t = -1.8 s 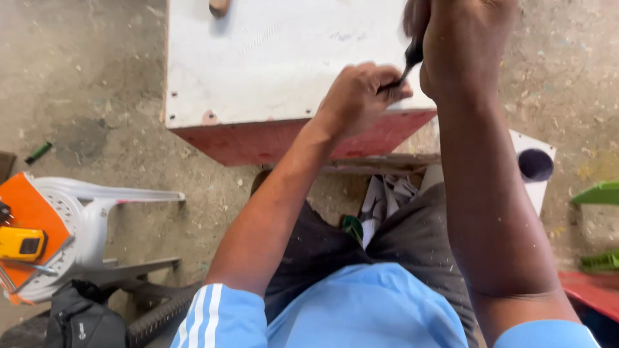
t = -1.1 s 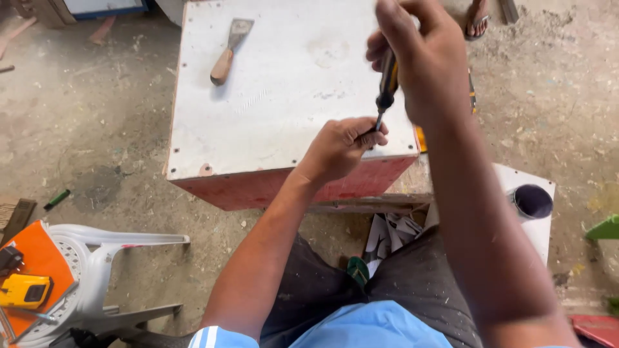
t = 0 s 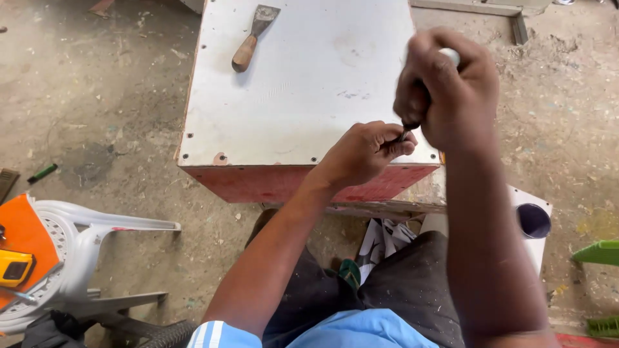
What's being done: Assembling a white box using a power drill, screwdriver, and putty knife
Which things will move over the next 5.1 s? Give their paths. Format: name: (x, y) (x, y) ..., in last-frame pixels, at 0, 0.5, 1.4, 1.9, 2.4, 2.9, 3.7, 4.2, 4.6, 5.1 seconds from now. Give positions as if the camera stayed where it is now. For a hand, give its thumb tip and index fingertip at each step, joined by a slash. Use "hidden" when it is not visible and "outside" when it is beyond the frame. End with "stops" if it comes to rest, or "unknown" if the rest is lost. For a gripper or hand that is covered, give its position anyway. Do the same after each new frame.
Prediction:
black and yellow screwdriver: (421, 106) (372, 59) (358, 73) (360, 81) stops
yellow and black cordless drill: (503, 111) (503, 111) (477, 94) outside hidden hidden hidden hidden hidden hidden
left hand: (414, 149)/(408, 148) (375, 110)/(380, 105) (348, 102)/(339, 95) (375, 89)/(348, 72) (455, 126)/(454, 88) (447, 121)/(445, 91) (419, 91)/(445, 112) (412, 87)/(444, 113) (411, 86)/(445, 116) (406, 82)/(441, 110)
right hand: (428, 48)/(419, 79) (542, 298)/(548, 302) (450, 98)/(472, 96) (576, 139)/(569, 120) (487, 140)/(485, 108) (479, 139)/(477, 106) (475, 156)/(452, 182) (464, 143)/(455, 175) (461, 143)/(446, 169) (455, 137)/(439, 154)

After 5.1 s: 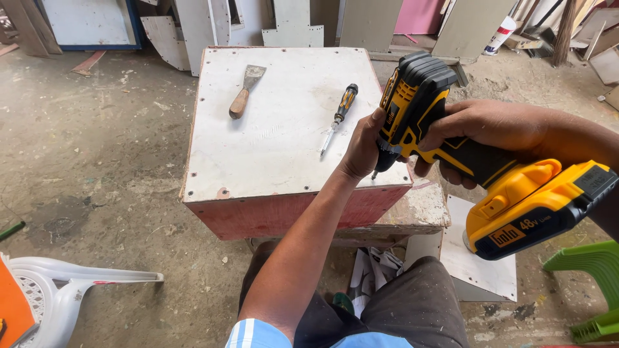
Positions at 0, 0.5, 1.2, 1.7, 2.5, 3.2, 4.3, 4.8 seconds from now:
yellow and black cordless drill: (469, 152) (466, 152) (481, 157) (482, 156) (508, 143) (427, 157) (425, 146) (425, 146)
putty knife with wooden handle: (246, 91) (246, 91) (246, 91) (246, 91) (246, 91) (246, 91) (362, 82) (436, 198)
left hand: (380, 109)/(408, 130) (388, 108)/(415, 126) (387, 101)/(414, 123) (389, 98)/(414, 113) (384, 173)/(373, 173) (348, 137)/(349, 128) (355, 117)/(349, 120) (368, 191)/(351, 163)
right hand: (422, 143)/(412, 159) (429, 142)/(419, 157) (430, 141)/(416, 151) (432, 141)/(420, 150) (474, 157)/(480, 133) (407, 160)/(415, 151) (500, 135)/(487, 118) (391, 165)/(393, 171)

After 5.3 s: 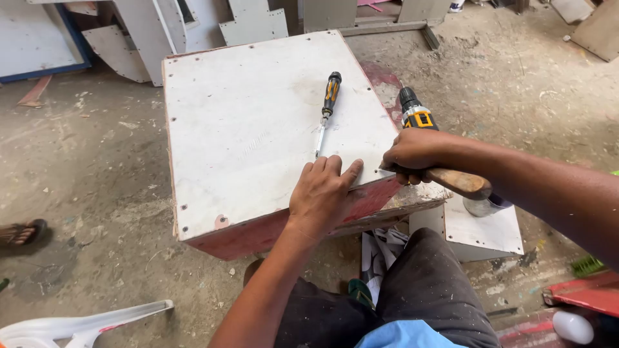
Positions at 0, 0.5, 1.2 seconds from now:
putty knife with wooden handle: (433, 174) (430, 190) (430, 188)
left hand: (361, 193)/(362, 162) (358, 194)/(357, 163) (350, 183)/(355, 164)

